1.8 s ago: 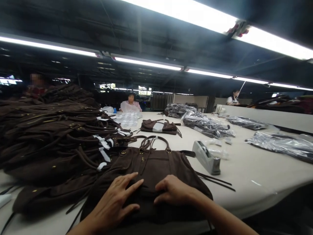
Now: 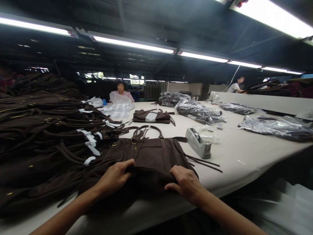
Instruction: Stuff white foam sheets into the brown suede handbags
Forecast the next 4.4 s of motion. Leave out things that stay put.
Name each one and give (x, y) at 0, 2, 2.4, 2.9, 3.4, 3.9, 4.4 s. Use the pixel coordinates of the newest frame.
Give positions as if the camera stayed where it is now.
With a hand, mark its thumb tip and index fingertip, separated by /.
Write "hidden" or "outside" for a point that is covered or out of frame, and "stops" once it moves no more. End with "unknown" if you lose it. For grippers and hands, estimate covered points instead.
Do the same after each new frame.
brown suede handbag: (146, 163) (149, 168) (144, 170) (145, 168) (147, 167) (146, 174) (148, 159)
left hand: (132, 173)/(132, 173) (109, 177)/(115, 179) (98, 187)/(110, 183) (121, 193)/(133, 187) (115, 189)/(124, 188) (112, 202)/(119, 198) (131, 171)/(138, 166)
right hand: (165, 189)/(171, 178) (173, 170)/(167, 167) (181, 181)/(172, 173) (183, 181)/(172, 180) (186, 201)/(177, 185) (193, 196)/(187, 201) (191, 160)/(186, 160)

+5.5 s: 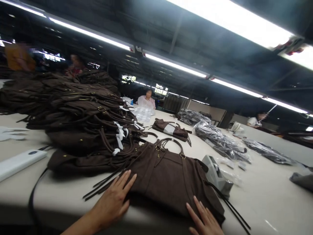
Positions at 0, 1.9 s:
brown suede handbag: (165, 180) (156, 165)
left hand: (124, 195)/(137, 175) (124, 174)/(129, 180)
right hand: (193, 220)/(187, 204) (145, 150)/(143, 154)

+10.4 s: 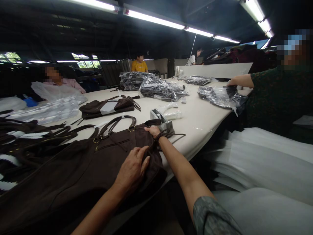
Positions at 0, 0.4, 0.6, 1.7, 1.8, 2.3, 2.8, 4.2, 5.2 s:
brown suede handbag: (93, 173) (107, 165) (105, 171) (96, 165) (99, 163) (107, 165) (108, 163) (108, 159) (111, 163)
left hand: (148, 157)/(149, 148) (104, 194)/(110, 176) (104, 197)/(111, 180) (48, 214)/(50, 174) (54, 201)/(65, 174) (53, 208)/(83, 189) (75, 200)/(85, 196) (86, 172)/(101, 161) (102, 173)/(103, 160)

